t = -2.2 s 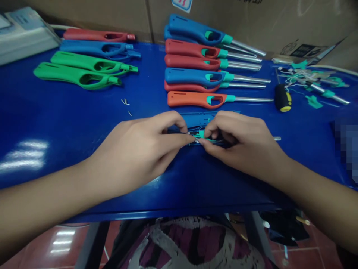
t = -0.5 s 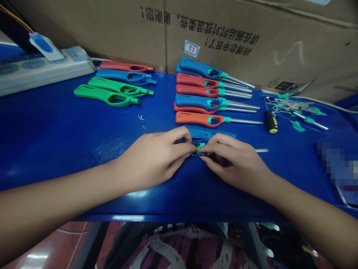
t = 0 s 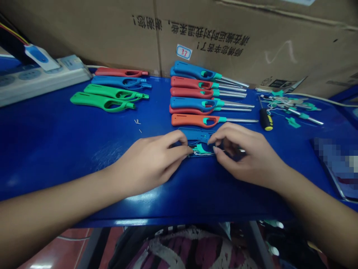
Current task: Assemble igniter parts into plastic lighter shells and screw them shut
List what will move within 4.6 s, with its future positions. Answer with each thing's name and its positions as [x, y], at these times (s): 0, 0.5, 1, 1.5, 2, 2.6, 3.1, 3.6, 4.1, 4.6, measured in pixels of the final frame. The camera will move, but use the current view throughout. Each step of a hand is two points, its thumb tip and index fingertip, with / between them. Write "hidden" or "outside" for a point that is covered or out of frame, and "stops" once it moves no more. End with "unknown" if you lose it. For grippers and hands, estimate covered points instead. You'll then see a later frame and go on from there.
left hand: [183, 156]/[192, 154] [184, 156]/[187, 152] [183, 153]/[187, 150] [189, 168]/[200, 160] [190, 166]/[199, 157] [189, 164]/[200, 157] [189, 164]/[200, 159] [191, 161]/[200, 157] [191, 162]/[201, 162] [189, 162]/[200, 162]
right hand: [215, 152]/[209, 147] [221, 150]/[218, 149] [212, 154]/[210, 155] [211, 153]/[211, 154] [218, 147]/[210, 146] [227, 145]/[218, 144] [224, 145]/[217, 143] [206, 159]/[203, 156] [207, 158]/[206, 159] [206, 155]/[206, 160]

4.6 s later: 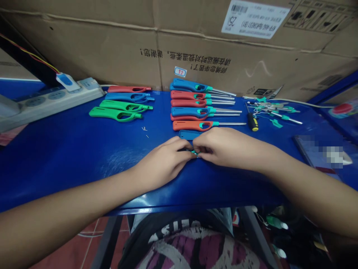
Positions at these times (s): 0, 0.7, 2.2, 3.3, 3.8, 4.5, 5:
blue lighter body with igniter and metal nozzle: [195, 152] [202, 152] [200, 154] [195, 153] [197, 148] [196, 147] [197, 138]
blue lighter shell cover half: [189, 134] [200, 135] [195, 147] [192, 150] [195, 146] [191, 144] [192, 136]
left hand: [190, 158]/[199, 159] [189, 160]/[198, 158] [188, 156]/[190, 145] [184, 159]/[182, 150] [188, 151]/[186, 146] [192, 154]/[188, 151] [186, 146]/[186, 138]
right hand: [203, 153]/[204, 157] [217, 140]/[217, 139] [209, 155]/[201, 142] [206, 158]/[197, 146] [209, 149]/[207, 147] [210, 145]/[204, 143] [215, 139]/[210, 136]

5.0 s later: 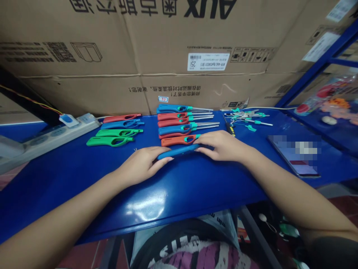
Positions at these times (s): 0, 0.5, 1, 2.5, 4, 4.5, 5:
blue lighter body with igniter and metal nozzle: [182, 152] [180, 160] [180, 152] [186, 164] [195, 167] stops
blue lighter shell cover half: [180, 150] [178, 158] [177, 151] [182, 164] [190, 166] stops
black and yellow screwdriver: [230, 129] [230, 129] [230, 129] [228, 123] [196, 117] [194, 131] [193, 134]
left hand: [172, 160]/[173, 153] [172, 166]/[172, 160] [168, 160]/[168, 156] [170, 172]/[174, 163] [177, 178]/[183, 163] [174, 160]/[174, 157] [173, 164]/[174, 165]
right hand: [197, 150]/[193, 148] [187, 162]/[185, 156] [196, 150]/[194, 148] [224, 130]/[227, 126] [202, 98]/[195, 110] [190, 117]/[195, 124] [187, 122]/[194, 127]

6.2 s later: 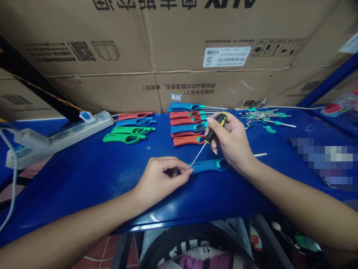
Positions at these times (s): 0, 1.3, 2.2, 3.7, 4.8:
blue lighter body with igniter and metal nozzle: [211, 166] [202, 167] [209, 166] [202, 168] [202, 167]
blue lighter shell cover half: [208, 165] [200, 166] [206, 165] [200, 167] [200, 166]
black and yellow screwdriver: [214, 129] [205, 138] [216, 128] [206, 142] [208, 142]
left hand: [191, 171]/[191, 175] [196, 180]/[196, 182] [195, 177]/[199, 162] [194, 177]/[194, 169] [195, 176]/[196, 168]
right hand: [208, 115]/[214, 120] [199, 156]/[190, 123] [208, 135]/[213, 107] [199, 154]/[198, 128] [203, 150]/[192, 123]

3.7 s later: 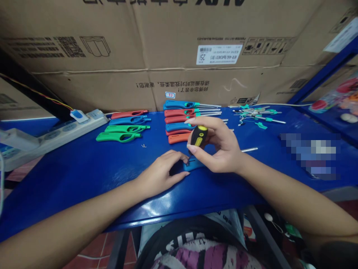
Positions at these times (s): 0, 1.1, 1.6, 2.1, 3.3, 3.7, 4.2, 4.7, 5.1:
black and yellow screwdriver: [197, 138] [199, 138] [200, 140] [186, 136] [192, 136] [191, 139] [195, 140] [191, 137] [199, 138]
left hand: [188, 173]/[188, 165] [189, 172]/[190, 165] [190, 172]/[191, 165] [189, 173]/[191, 166] [190, 173]/[195, 160] stops
right hand: [191, 150]/[188, 124] [195, 146]/[184, 120] [194, 146]/[184, 124] [189, 140]/[171, 121] [195, 136]/[181, 120] [197, 136]/[178, 122] [191, 144]/[181, 127] [191, 140]/[177, 122] [196, 140]/[184, 125]

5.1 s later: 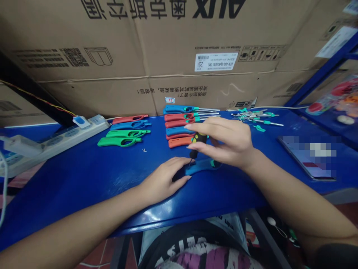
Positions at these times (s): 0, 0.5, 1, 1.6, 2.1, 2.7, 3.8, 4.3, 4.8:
blue lighter body with igniter and metal nozzle: [201, 166] [200, 167] [199, 167] [197, 168] [199, 168] [200, 166] [200, 167] [188, 171] [204, 166]
blue lighter shell cover half: [199, 165] [198, 166] [196, 167] [195, 168] [196, 167] [198, 166] [198, 166] [187, 170] [199, 166]
black and yellow screwdriver: [197, 143] [191, 145] [195, 147] [199, 154] [191, 150] [195, 149] [191, 146] [183, 155] [256, 98]
left hand: [190, 177]/[196, 163] [190, 177]/[196, 164] [190, 177]/[195, 164] [190, 178]/[195, 167] [190, 177]/[194, 167] [190, 177]/[194, 166] [190, 177]/[195, 165] [189, 176]/[191, 166] [184, 176]/[188, 166]
right hand: [195, 144]/[183, 130] [194, 144]/[179, 133] [192, 148]/[180, 134] [191, 157]/[182, 144] [198, 146]/[176, 137] [198, 148]/[180, 134] [191, 144]/[178, 137] [172, 165]/[167, 150] [248, 99]/[249, 97]

